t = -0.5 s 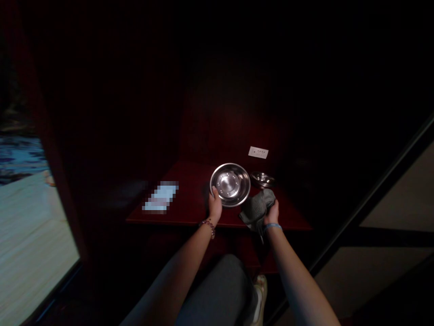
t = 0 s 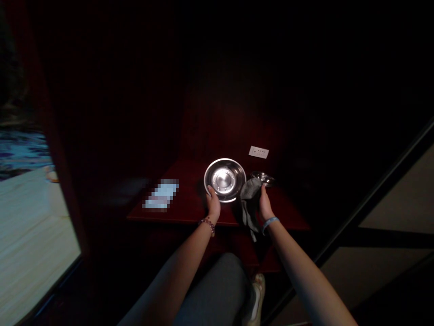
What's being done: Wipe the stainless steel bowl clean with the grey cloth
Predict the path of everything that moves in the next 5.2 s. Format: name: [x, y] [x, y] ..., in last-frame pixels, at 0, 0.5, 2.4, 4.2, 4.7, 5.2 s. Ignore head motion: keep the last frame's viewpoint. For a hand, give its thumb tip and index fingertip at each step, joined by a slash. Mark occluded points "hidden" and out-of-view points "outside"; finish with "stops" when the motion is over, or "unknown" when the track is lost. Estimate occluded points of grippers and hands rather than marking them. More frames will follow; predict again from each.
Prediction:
stainless steel bowl: [225, 180] [220, 179] [224, 179] [232, 183] stops
grey cloth: [251, 201] [237, 213] [245, 202] [255, 208] [247, 210] [235, 207]
left hand: [212, 187]/[209, 182] [206, 188]/[207, 185] [207, 188]/[207, 188] [213, 187]/[214, 186] [220, 187]/[225, 187] [229, 193]/[227, 189]
right hand: [264, 185]/[252, 184] [246, 196]/[239, 192] [243, 216]/[247, 200] [258, 211]/[256, 207] [250, 195]/[245, 192] [238, 197]/[237, 195]

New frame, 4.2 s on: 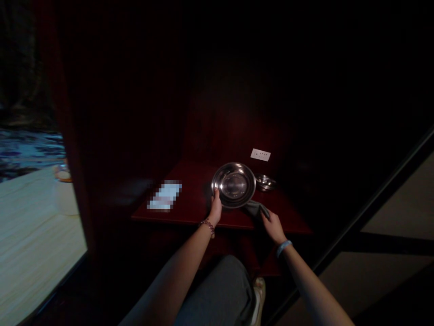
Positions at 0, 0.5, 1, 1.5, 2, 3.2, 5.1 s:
stainless steel bowl: [234, 185] [238, 187] [237, 184] [250, 187] [236, 187] [230, 196] [230, 197]
grey cloth: [256, 210] [249, 212] [237, 208] [246, 207] [251, 189] [231, 190] [248, 191]
left hand: [215, 188]/[216, 187] [222, 188]/[227, 188] [231, 194]/[229, 190] [232, 195]/[224, 184] [244, 204]/[242, 196] [220, 189]/[224, 190] unknown
right hand: [260, 213]/[257, 209] [252, 197]/[247, 194] [239, 198]/[239, 197] [250, 198]/[246, 196] [242, 199]/[250, 190] [229, 207]/[231, 188] [246, 200]/[245, 197]

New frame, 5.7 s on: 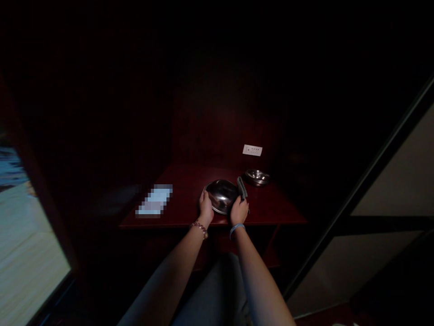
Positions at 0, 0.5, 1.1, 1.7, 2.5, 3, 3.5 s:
grey cloth: [242, 188] [243, 188] [241, 188] [241, 189] [241, 187] [222, 181] [207, 185]
right hand: [241, 197]/[239, 196] [241, 197]/[239, 197] [240, 195]/[239, 195] [239, 196]/[239, 194] [241, 193]/[241, 190] [220, 188]/[220, 179] [203, 194]/[203, 190]

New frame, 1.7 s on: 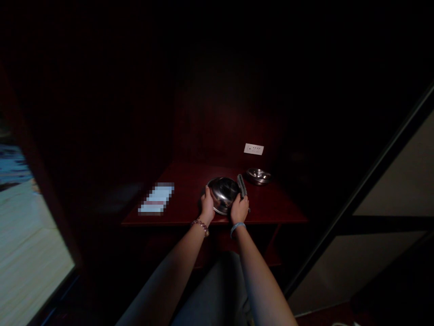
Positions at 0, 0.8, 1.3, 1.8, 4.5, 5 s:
grey cloth: [242, 187] [242, 185] [223, 179] [208, 184] [205, 194] [211, 186]
right hand: [241, 195]/[240, 193] [242, 191]/[242, 188] [221, 187]/[222, 178] [204, 193]/[204, 188] [204, 211]/[197, 201] [208, 194]/[207, 186]

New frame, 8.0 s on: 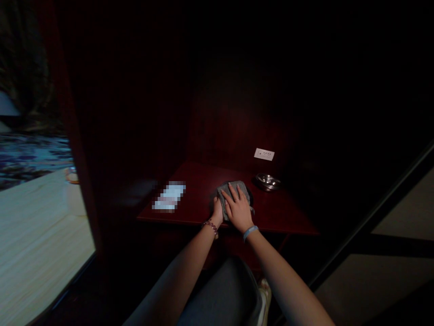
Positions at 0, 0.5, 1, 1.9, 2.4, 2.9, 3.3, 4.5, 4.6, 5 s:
grey cloth: [232, 196] [231, 194] [231, 190] [243, 190] [246, 196] [245, 205] [240, 206] [232, 189] [234, 189] [242, 189]
right hand: [227, 204]/[222, 191] [225, 198]/[222, 188] [222, 192]/[226, 182] [241, 189]/[243, 183] [246, 196]/[248, 189] [244, 204]/[250, 195] [235, 209]/[238, 196] [227, 186]/[227, 183] unknown

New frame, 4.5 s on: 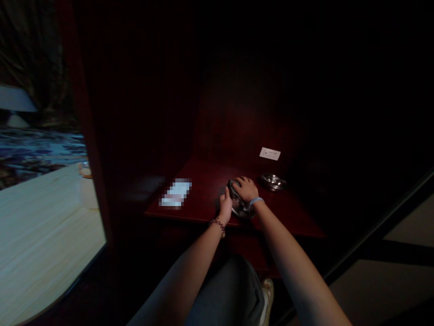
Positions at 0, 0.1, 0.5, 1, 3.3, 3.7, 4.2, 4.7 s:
stainless steel bowl: [241, 199] [241, 199] [242, 199] [241, 199] [237, 194] [240, 195] [264, 187] [254, 184]
grey cloth: [237, 187] [239, 188] [247, 188] [250, 192] [239, 200] [249, 197] [274, 200] [255, 205]
left hand: [229, 186]/[235, 194] [229, 186]/[236, 194] [228, 186]/[235, 196] [228, 185]/[235, 196] [219, 186]/[230, 187] [231, 187]/[236, 188] [245, 192]/[245, 201] [251, 202]/[250, 200]

